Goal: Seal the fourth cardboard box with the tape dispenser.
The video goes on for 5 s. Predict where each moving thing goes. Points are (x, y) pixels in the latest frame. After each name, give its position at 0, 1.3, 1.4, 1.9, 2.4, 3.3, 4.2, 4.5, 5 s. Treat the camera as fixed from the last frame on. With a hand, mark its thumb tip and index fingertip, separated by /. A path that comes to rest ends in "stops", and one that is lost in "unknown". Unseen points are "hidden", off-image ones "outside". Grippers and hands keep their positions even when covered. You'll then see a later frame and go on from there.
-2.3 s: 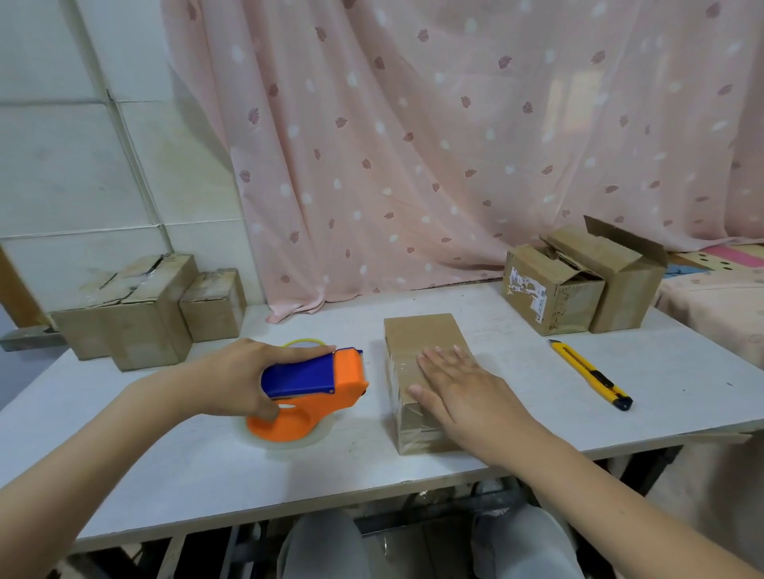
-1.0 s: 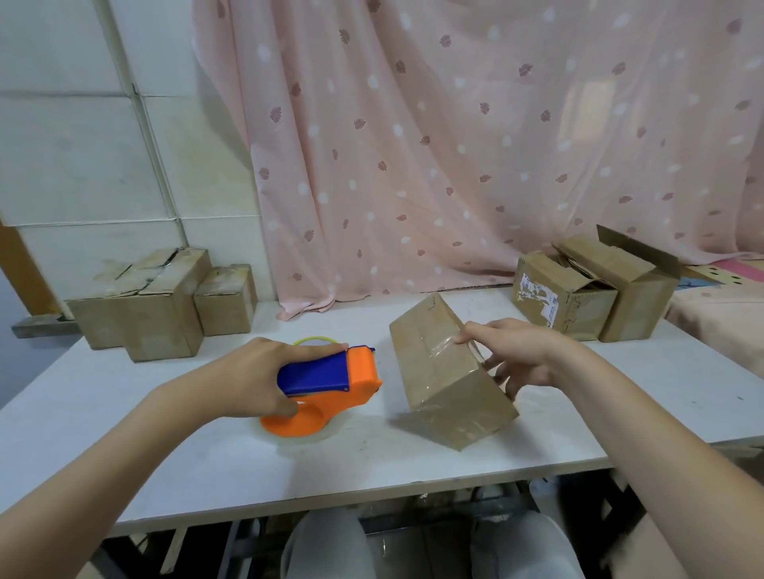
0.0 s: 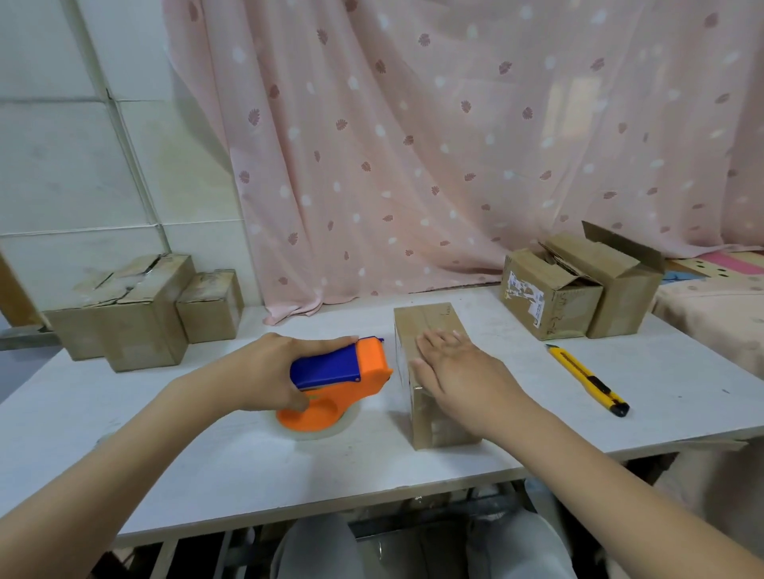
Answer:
orange and blue tape dispenser: (328, 389) (319, 396) (324, 393) (339, 397) (347, 395) (287, 404) (305, 399) (334, 398) (348, 392)
taped cardboard box with white labels: (436, 377) (441, 375) (441, 372) (439, 380) (435, 386) (422, 384) (435, 373) (441, 375) (441, 381)
left hand: (314, 388)/(363, 331) (302, 398)/(352, 335) (309, 397)/(353, 332) (325, 402)/(365, 336) (337, 394)/(381, 335) (274, 403)/(325, 345) (293, 401)/(339, 339) (322, 399)/(368, 336) (342, 394)/(384, 334)
right hand: (418, 354)/(420, 328) (416, 343)/(462, 287) (420, 344)/(457, 318) (463, 360)/(466, 375) (445, 359)/(451, 324) (391, 355)/(413, 348) (423, 343)/(447, 342) (456, 341)/(442, 365) (407, 376)/(415, 331)

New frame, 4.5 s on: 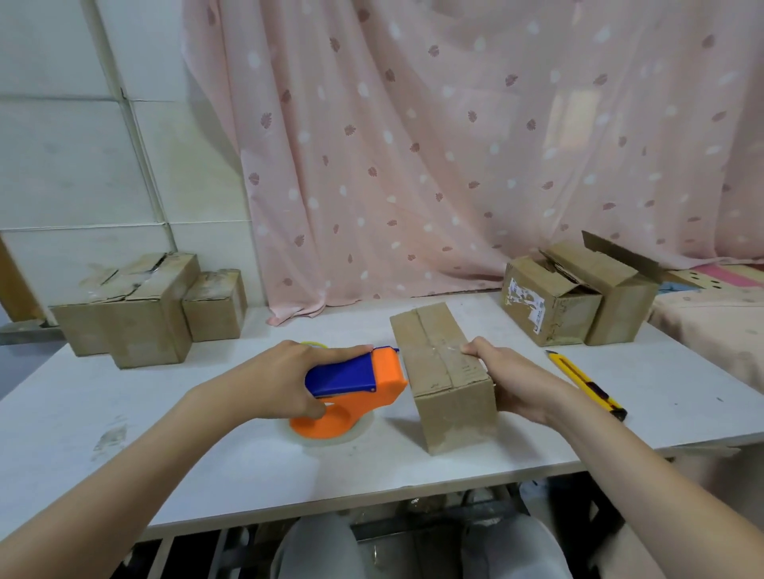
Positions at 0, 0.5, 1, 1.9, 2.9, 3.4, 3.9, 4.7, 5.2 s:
orange and blue tape dispenser: (341, 398) (355, 392) (293, 405) (275, 413) (300, 385) (309, 382) (269, 364) (231, 418) (243, 405)
left hand: (329, 399)/(376, 338) (349, 395)/(391, 336) (279, 402)/(335, 346) (261, 401)/(324, 359) (299, 346)/(356, 371) (325, 346)/(354, 361) (264, 327)/(326, 332) (200, 413)/(190, 416) (321, 349)/(309, 354)
right hand: (461, 345)/(446, 368) (414, 377)/(421, 334) (420, 378)/(422, 338) (418, 377)/(421, 337) (411, 375)/(419, 338) (404, 374)/(413, 337) (408, 371)/(415, 337) (402, 363)/(409, 336) (449, 326)/(460, 343)

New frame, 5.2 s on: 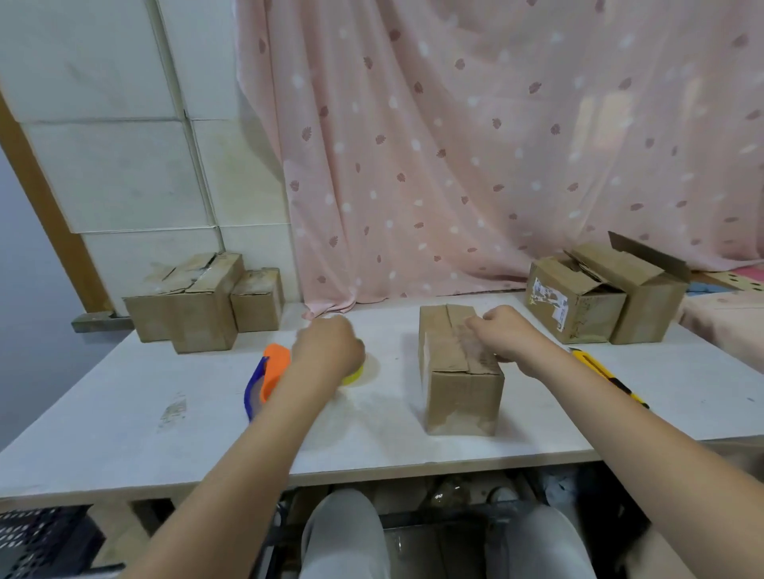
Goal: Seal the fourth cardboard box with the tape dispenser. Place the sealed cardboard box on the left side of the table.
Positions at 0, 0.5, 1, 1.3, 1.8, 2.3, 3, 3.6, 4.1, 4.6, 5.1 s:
taped cardboard box with white labels: (460, 369) (462, 371) (397, 297) (316, 280) (313, 289) (308, 306) (299, 309) (299, 305) (290, 304) stops
left hand: (354, 337)/(343, 342) (446, 344)/(438, 370) (370, 270)/(368, 297) (291, 249)/(292, 273) (281, 256)/(285, 275) (281, 261)/(279, 287) (272, 279)/(263, 299) (263, 276)/(263, 301) (362, 309)/(354, 299) (507, 327)/(494, 322) (571, 326)/(560, 318)
right hand: (471, 319)/(481, 334) (463, 319)/(475, 336) (384, 242)/(393, 261) (311, 230)/(316, 252) (300, 242)/(318, 251) (305, 270)/(319, 276) (298, 270)/(312, 275) (304, 271)/(310, 271) (378, 310)/(388, 292) (535, 328)/(548, 325) (619, 329)/(627, 332)

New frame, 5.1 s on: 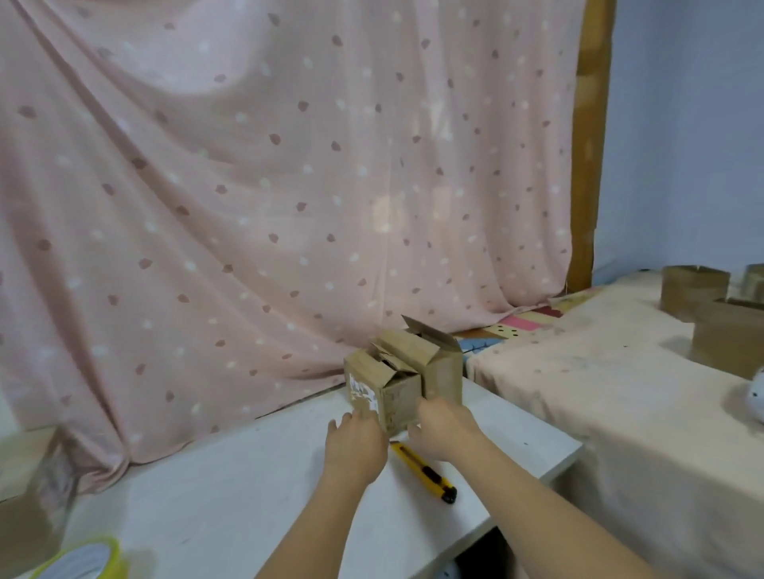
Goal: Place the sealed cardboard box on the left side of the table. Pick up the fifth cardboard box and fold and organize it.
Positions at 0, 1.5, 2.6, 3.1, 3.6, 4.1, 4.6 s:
cardboard box with torn label and yellow sticker: (383, 390) (353, 388) (291, 537) (283, 510) (286, 497) stops
left hand: (375, 427)/(368, 419) (348, 397)/(339, 376) (233, 499)/(244, 462) (259, 508)/(243, 447) (256, 515)/(233, 442) stops
right hand: (412, 419)/(421, 418) (391, 396)/(373, 388) (257, 486)/(264, 462) (249, 497)/(256, 451) (254, 494)/(255, 443) (261, 462)/(260, 449) (258, 468)/(264, 462)

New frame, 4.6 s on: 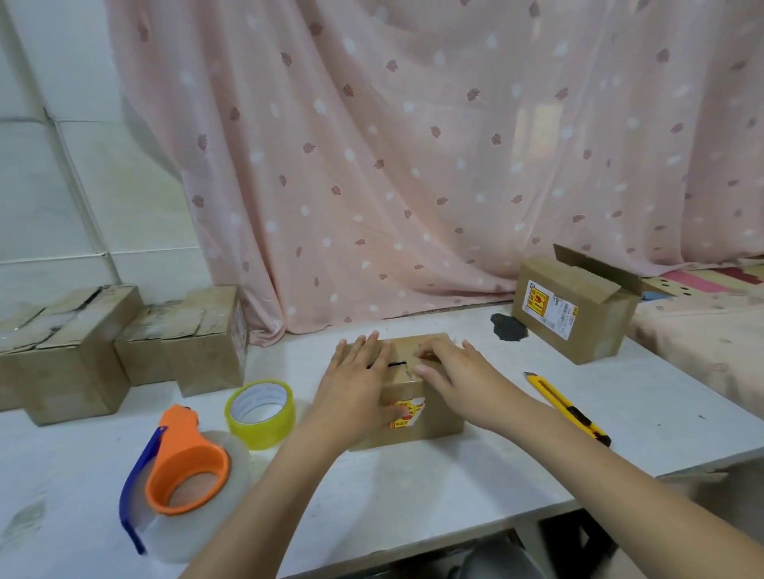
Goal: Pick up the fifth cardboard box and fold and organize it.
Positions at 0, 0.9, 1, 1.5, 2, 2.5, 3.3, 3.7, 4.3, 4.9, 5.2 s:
cardboard box with torn label and yellow sticker: (403, 393) (402, 396) (402, 395) (402, 395) (402, 394) (402, 393) (406, 414) (378, 425) (387, 399) stops
left hand: (411, 402)/(391, 334) (408, 390)/(399, 350) (408, 388)/(401, 351) (407, 388)/(399, 354) (405, 396)/(383, 337) (401, 396)/(381, 337) (378, 346)/(360, 331) (415, 413)/(384, 357) (387, 394)/(374, 357) (389, 388)/(373, 346) (396, 389)/(380, 324)
right hand: (418, 362)/(418, 358) (415, 379)/(410, 344) (415, 378)/(411, 358) (415, 377)/(409, 349) (418, 402)/(418, 374) (419, 373)/(411, 359) (423, 382)/(435, 385) (428, 374)/(414, 334) (405, 389)/(411, 349) (401, 379)/(409, 353) (402, 376)/(406, 343)

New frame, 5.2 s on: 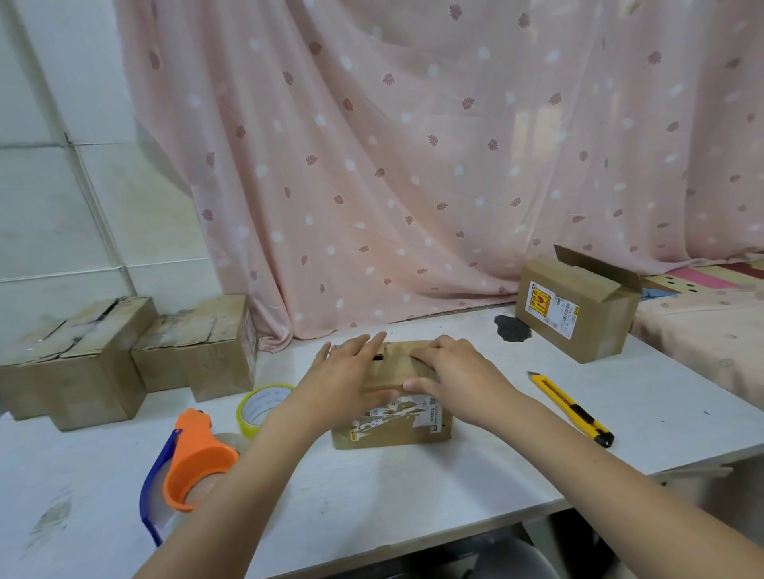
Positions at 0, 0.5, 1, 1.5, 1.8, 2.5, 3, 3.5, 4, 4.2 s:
left hand: (399, 389)/(382, 327) (407, 403)/(386, 339) (404, 402)/(388, 341) (410, 403)/(388, 340) (403, 399)/(387, 337) (362, 384)/(373, 331) (418, 385)/(381, 336) (379, 403)/(384, 343) (394, 390)/(385, 349) (392, 393)/(382, 353)
right hand: (404, 377)/(408, 345) (403, 379)/(406, 352) (408, 386)/(398, 363) (409, 391)/(395, 371) (423, 378)/(420, 378) (436, 354)/(432, 363) (422, 353)/(422, 367) (426, 378)/(405, 339) (410, 386)/(409, 347) (408, 386)/(405, 348)

